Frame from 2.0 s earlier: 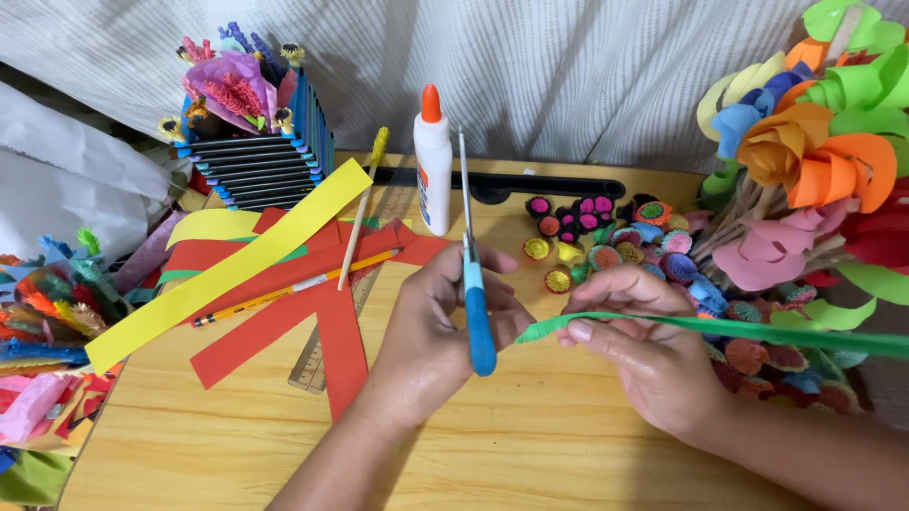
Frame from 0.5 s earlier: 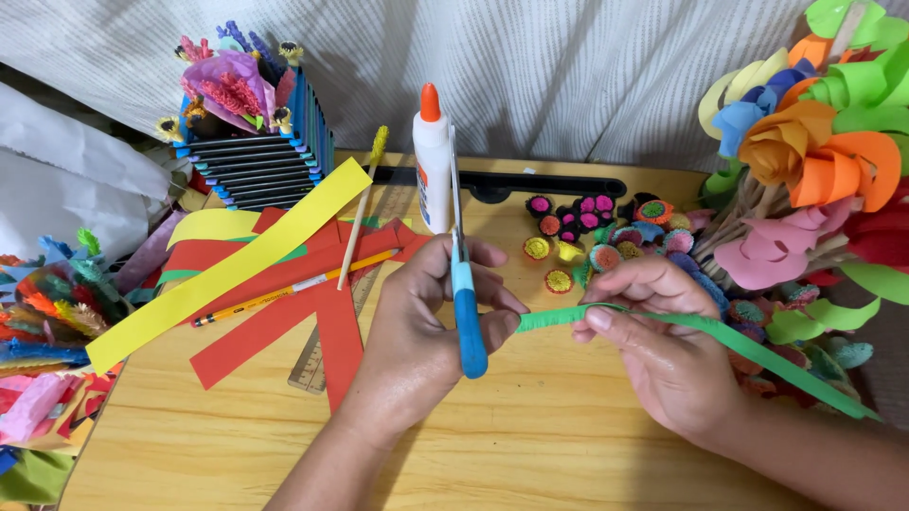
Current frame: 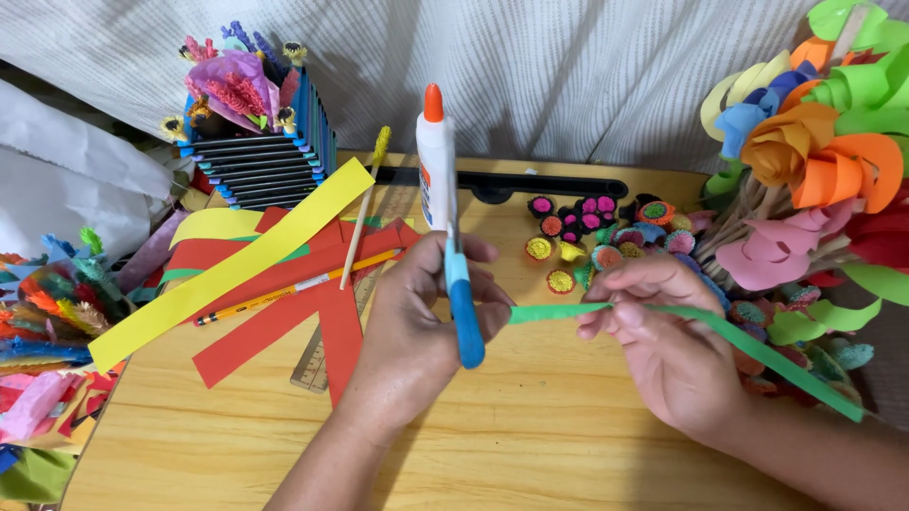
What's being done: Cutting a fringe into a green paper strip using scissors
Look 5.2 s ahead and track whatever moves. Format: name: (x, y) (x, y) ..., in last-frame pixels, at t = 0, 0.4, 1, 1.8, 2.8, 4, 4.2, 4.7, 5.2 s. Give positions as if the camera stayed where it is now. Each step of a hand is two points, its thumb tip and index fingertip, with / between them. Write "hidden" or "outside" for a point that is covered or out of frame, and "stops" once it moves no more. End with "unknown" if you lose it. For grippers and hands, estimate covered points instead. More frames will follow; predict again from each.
blue-handled scissors: (454, 253) (399, 227) (379, 220) (315, 227) (604, 359) (586, 340) stops
fringed green paper strip: (673, 309) (649, 296) (638, 282) (638, 269) (709, 263) (659, 297) stops
left hand: (507, 311)/(493, 261) (447, 279)/(437, 238) (424, 273)/(416, 234) (403, 233)/(373, 206) (622, 429)/(601, 374) (609, 401)/(585, 354) (608, 399)/(581, 362) (603, 395)/(574, 377) (602, 394)/(573, 382)
right hand: (625, 311)/(611, 286) (652, 296)/(630, 271) (620, 285)/(615, 271) (637, 274)/(632, 262) (686, 270)/(698, 259) (626, 307)/(638, 291) stops

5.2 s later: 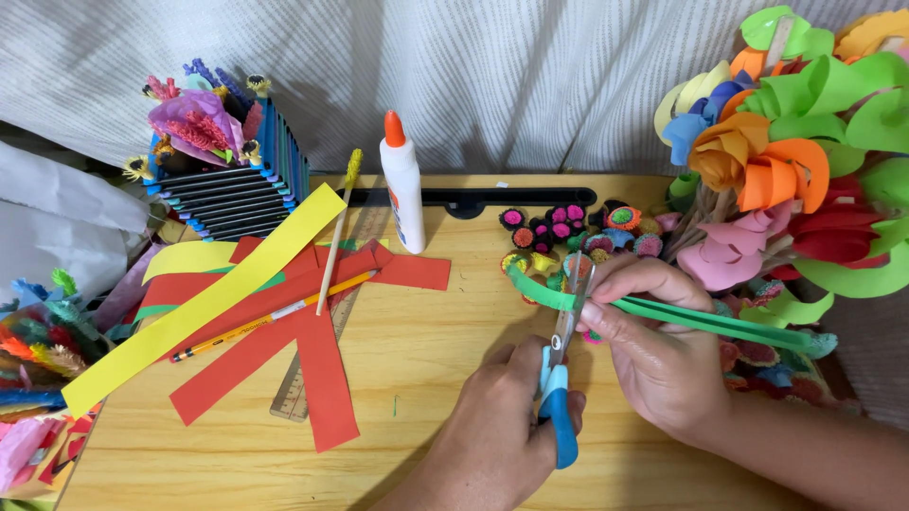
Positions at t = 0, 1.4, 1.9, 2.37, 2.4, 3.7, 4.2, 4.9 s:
left hand: (576, 401)/(548, 391) (576, 414)/(555, 379) (572, 415)/(559, 380) (566, 410)/(559, 378) (564, 408)/(562, 376) (562, 410)/(561, 380) (554, 403)/(554, 384) (566, 408)/(562, 375)

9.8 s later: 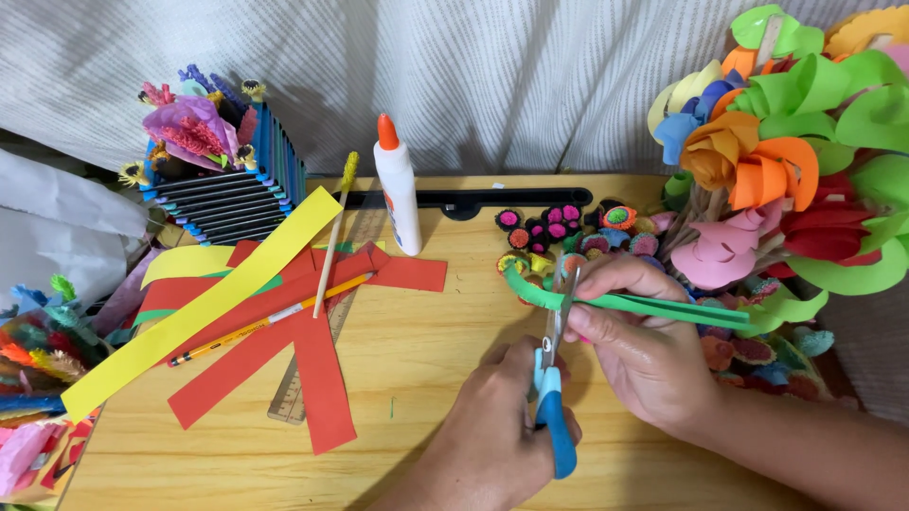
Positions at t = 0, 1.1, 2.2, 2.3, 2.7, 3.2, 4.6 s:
left hand: (564, 421)/(555, 382) (543, 412)/(550, 381) (555, 416)/(556, 386) (543, 411)/(551, 383) (563, 422)/(552, 385) (565, 425)/(556, 380) (552, 415)/(554, 389)

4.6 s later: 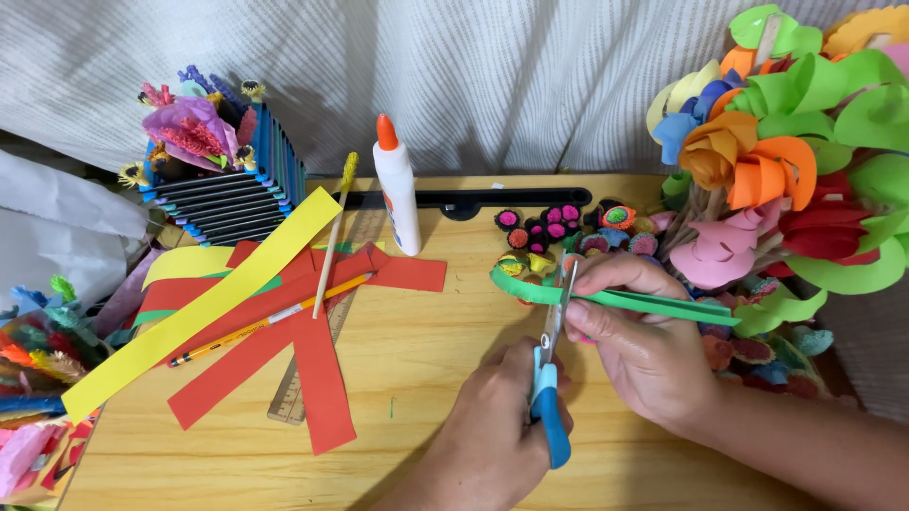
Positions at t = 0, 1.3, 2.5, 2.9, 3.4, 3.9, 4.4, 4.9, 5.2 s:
left hand: (551, 414)/(554, 388) (543, 414)/(552, 383) (547, 416)/(552, 390) (540, 416)/(552, 388) (554, 414)/(547, 384) (564, 422)/(560, 367) (565, 422)/(556, 373) stops

